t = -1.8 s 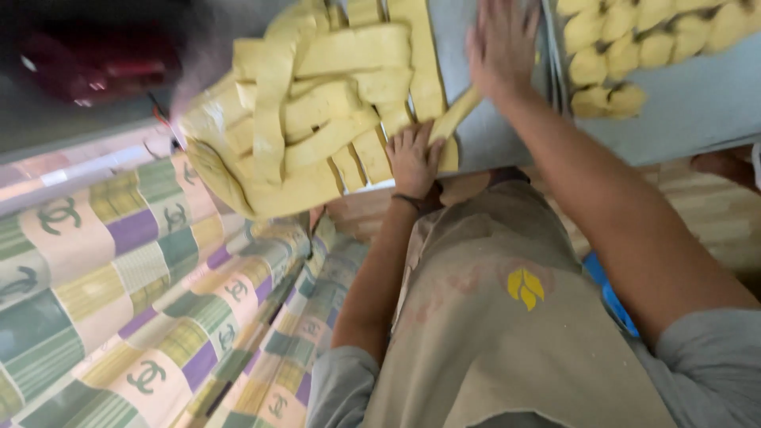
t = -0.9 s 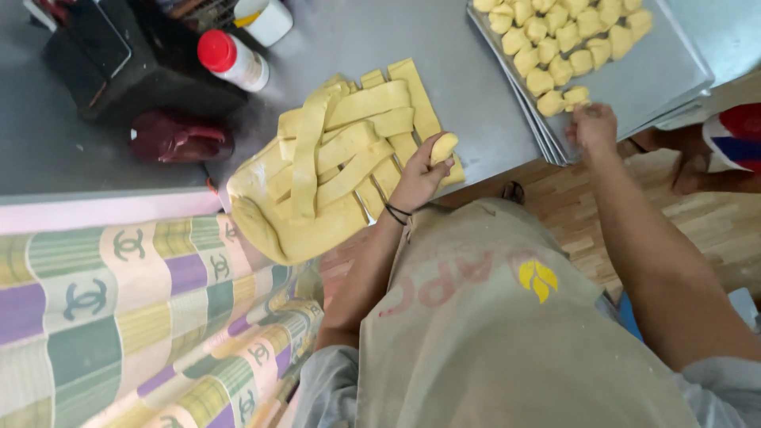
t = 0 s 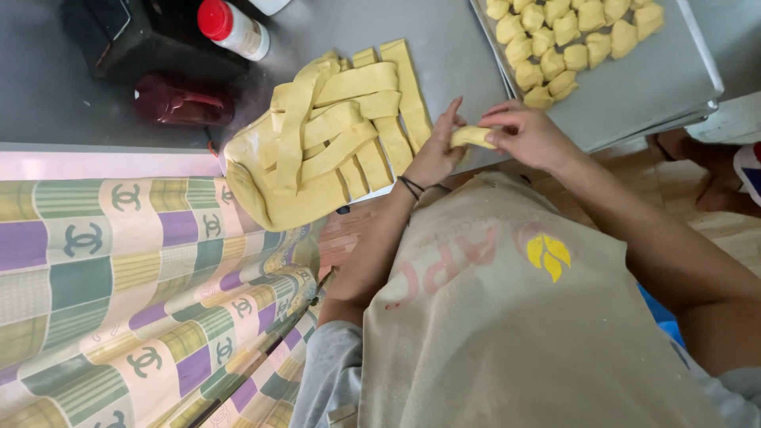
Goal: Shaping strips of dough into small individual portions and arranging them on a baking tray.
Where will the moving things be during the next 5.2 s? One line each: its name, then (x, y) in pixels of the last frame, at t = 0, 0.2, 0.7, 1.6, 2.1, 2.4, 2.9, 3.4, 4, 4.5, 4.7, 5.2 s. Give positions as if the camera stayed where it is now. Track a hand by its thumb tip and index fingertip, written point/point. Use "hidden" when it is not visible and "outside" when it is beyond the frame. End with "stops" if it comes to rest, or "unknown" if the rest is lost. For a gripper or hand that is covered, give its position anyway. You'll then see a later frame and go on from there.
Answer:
yellow dough strip: (471, 137) (455, 132) (449, 156) (469, 143) (456, 129) (469, 143) (460, 143) (469, 136) (471, 116) (508, 132) (471, 126) (468, 121)
small dough portion: hidden hidden (467, 125) (584, 74) stops
small dough portion: hidden hidden hidden hidden hidden (487, 104) (624, 60) (606, 64) stops
left hand: (464, 147)/(462, 100) (447, 148)/(448, 86) (458, 146)/(466, 143) (486, 148)/(477, 93) (457, 139)/(462, 92) (482, 126)/(482, 129) (473, 131)/(479, 93) (478, 150)/(482, 87) (480, 127)/(484, 117) (518, 134)/(531, 118) (481, 123)/(485, 76) (485, 134)/(476, 71)
right hand: (487, 138)/(478, 117) (447, 141)/(443, 111) (447, 121)/(463, 118) (484, 125)/(472, 128) (454, 131)/(443, 114) (476, 99)/(482, 96) (623, 64)/(641, 40) (464, 134)/(465, 129) (477, 116)/(474, 101) (587, 68)/(623, 47) (649, 50)/(662, 36) (468, 121)/(467, 112)

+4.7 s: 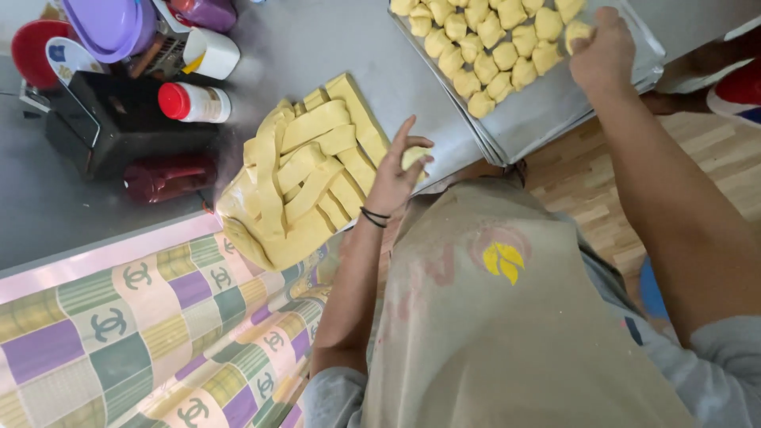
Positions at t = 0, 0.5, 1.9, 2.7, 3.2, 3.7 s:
yellow dough strip: (415, 160) (414, 152) (398, 164) (386, 143) (336, 226) (502, 113)
long yellow dough strip: (266, 170) (266, 170) (266, 170) (266, 170) (279, 188) hidden
left hand: (425, 154)/(414, 113) (431, 163)/(408, 108) (397, 153)/(408, 155) (351, 189)/(341, 176) (298, 201)/(279, 203) unknown
right hand: (582, 33)/(593, 16) (415, 151)/(413, 142) (614, 14)/outside (386, 146)/(379, 143) (338, 222)/(334, 224) (500, 108)/(490, 109)

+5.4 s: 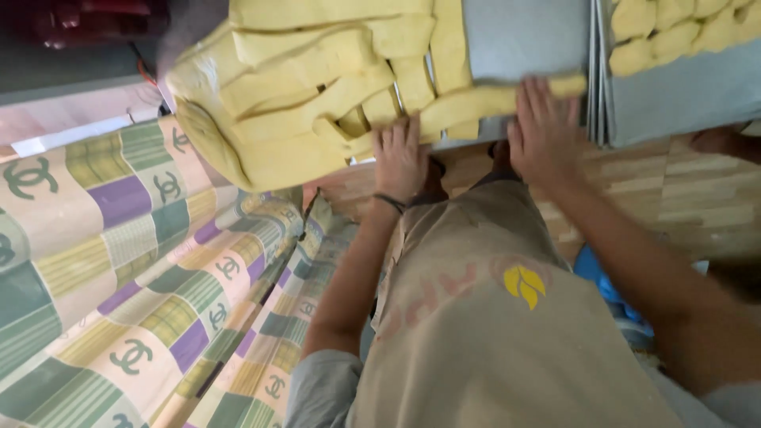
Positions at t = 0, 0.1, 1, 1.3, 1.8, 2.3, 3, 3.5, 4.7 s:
long yellow dough strip: (449, 109) (448, 116) (447, 106) (454, 104) (425, 147) (391, 179) (425, 173) (430, 163) (476, 134)
small dough portion: hidden hidden hidden hidden hidden (507, 153) (632, 85) (630, 103) (630, 103)
left hand: (426, 146)/(416, 112) (442, 153)/(419, 115) (409, 136)/(407, 116) (428, 129)/(426, 107) (483, 126)/(498, 72) (493, 160)/(500, 152) (523, 146)/(544, 102) (502, 178)/(506, 122) (504, 121)/(514, 75)
right hand: (508, 111)/(516, 75) (509, 133)/(521, 96) unknown

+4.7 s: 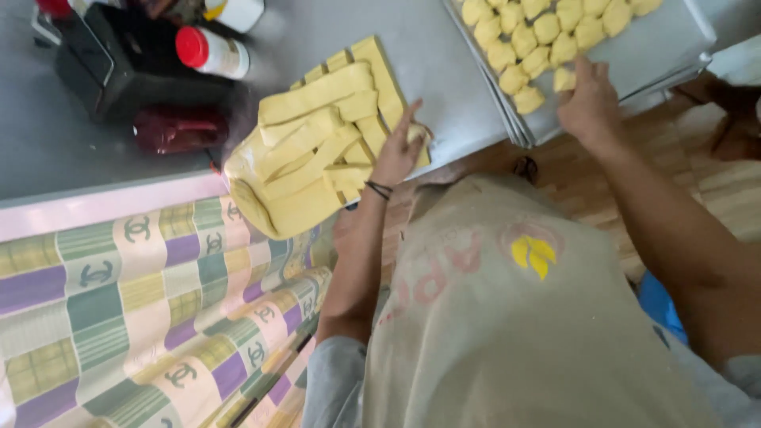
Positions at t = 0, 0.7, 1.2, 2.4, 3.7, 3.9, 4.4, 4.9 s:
long yellow dough strip: (410, 140) (395, 168) (372, 178) (448, 150) (446, 112) (458, 121) (442, 136) (463, 134)
small dough portion: hidden hidden (442, 116) (580, 64) stops
small dough portion: hidden hidden hidden hidden (591, 37) (608, 47) stops
left hand: (426, 126)/(423, 96) (438, 166)/(444, 117) (445, 128)/(453, 130) (448, 164)/(458, 130) (453, 114)/(446, 69) (471, 128)/(464, 77) (448, 159)/(447, 96) (464, 130)/(463, 134)
right hand: (564, 83)/(566, 62) (447, 157)/(437, 139) (431, 120)/(437, 111) (459, 134)/(456, 125) (579, 37)/(594, 41) (482, 105)/(474, 100) (435, 144)/(431, 124) (495, 64)/(518, 58)

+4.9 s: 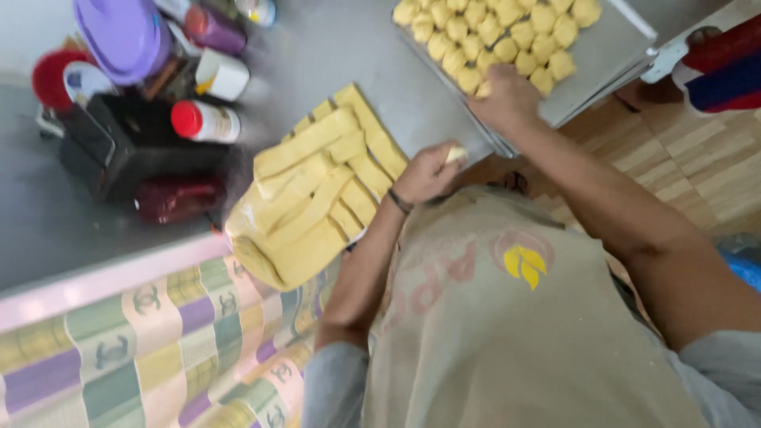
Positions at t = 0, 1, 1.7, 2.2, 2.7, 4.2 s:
long yellow dough strip: (454, 156) (465, 146) (468, 141) (408, 152) (430, 157) (414, 157)
small dough portion: (484, 89) (584, 42) stops
small dough portion: hidden hidden (483, 119) (606, 17) hidden (600, 34)
left hand: (454, 151)/(454, 156) (467, 161)/(469, 125) (474, 156)/(484, 150) (452, 144)/(424, 109) (434, 167)/(422, 149) (411, 170)/(397, 143)
right hand: (469, 91)/(488, 84) (480, 142)/(478, 134) (463, 114)/(475, 112) (605, 12)/(615, 9) (427, 170)/(424, 147) (425, 148)/(416, 137)

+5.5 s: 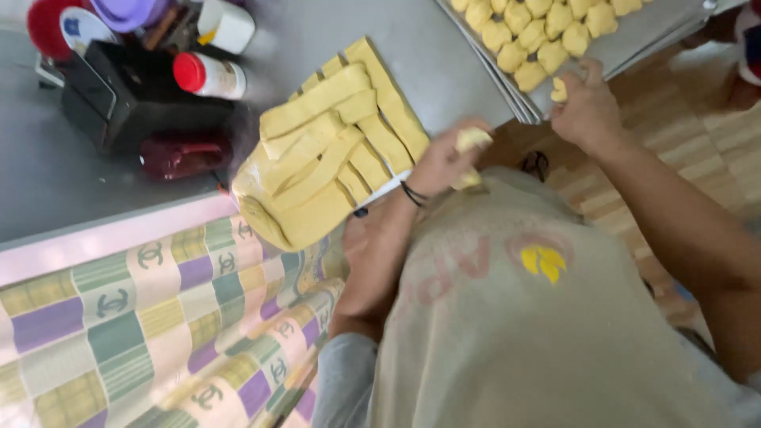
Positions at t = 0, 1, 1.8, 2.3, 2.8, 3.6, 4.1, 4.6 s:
long yellow dough strip: (470, 149) (444, 152) (454, 150) (457, 150) (442, 130) (465, 139) (460, 126) (474, 110)
small dough portion: (559, 90) (540, 93) stops
small dough portion: hidden hidden hidden hidden hidden (607, 46) (586, 55) (586, 55)
left hand: (483, 144)/(490, 126) (453, 153)/(445, 101) (464, 129)/(469, 91) (472, 161)/(464, 98) (453, 135)/(460, 118) (478, 125)/(475, 79) (469, 144)/(463, 84) (470, 118)/(478, 96)
right hand: (549, 101)/(560, 67) (438, 161)/(429, 144) (575, 71)/(584, 42) (458, 138)/(455, 128) (443, 131)/(439, 125) (603, 51)/(615, 35) (457, 129)/(459, 118) (470, 114)/(467, 104)

